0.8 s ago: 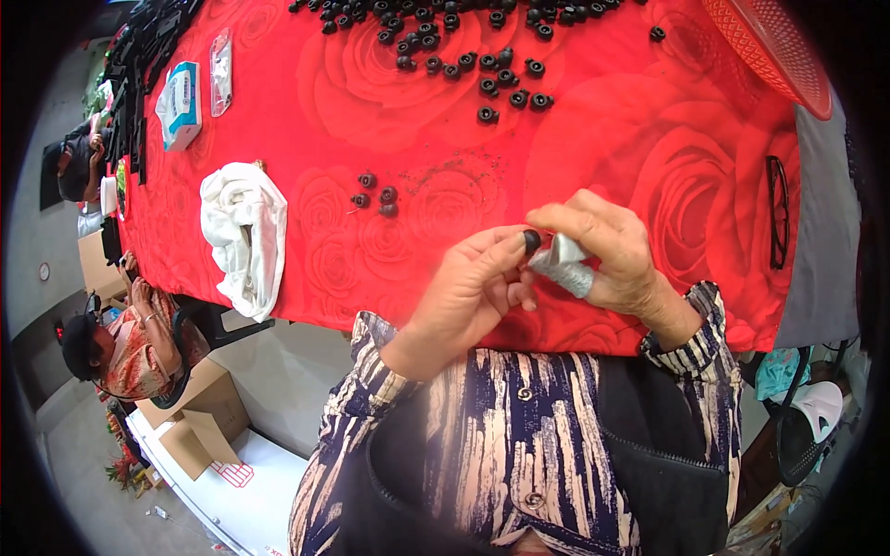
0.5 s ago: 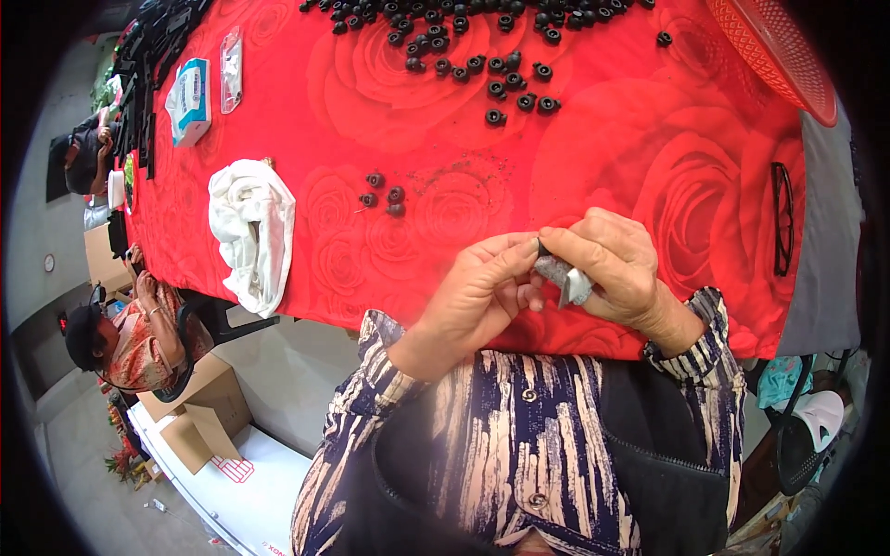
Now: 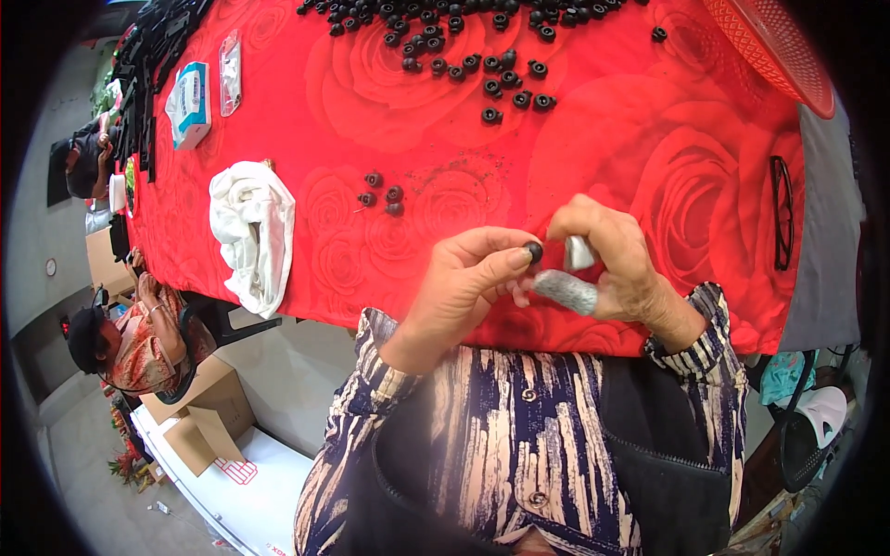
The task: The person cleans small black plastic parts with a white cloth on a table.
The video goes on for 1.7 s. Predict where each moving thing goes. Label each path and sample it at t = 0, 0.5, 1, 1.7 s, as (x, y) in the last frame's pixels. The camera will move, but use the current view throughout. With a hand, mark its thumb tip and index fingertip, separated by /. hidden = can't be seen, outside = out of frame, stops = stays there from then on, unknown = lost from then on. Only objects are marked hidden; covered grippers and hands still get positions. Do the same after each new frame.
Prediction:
small metal trimming knife: (577, 252) (548, 231) (548, 230) (554, 220)
left hand: (514, 253)/(530, 239) (510, 244)/(533, 232) (515, 247)/(536, 230) (509, 236)/(529, 223)
right hand: (543, 279)/(553, 232) (551, 250)/(547, 223) (550, 250)/(549, 222) (557, 239)/(556, 213)

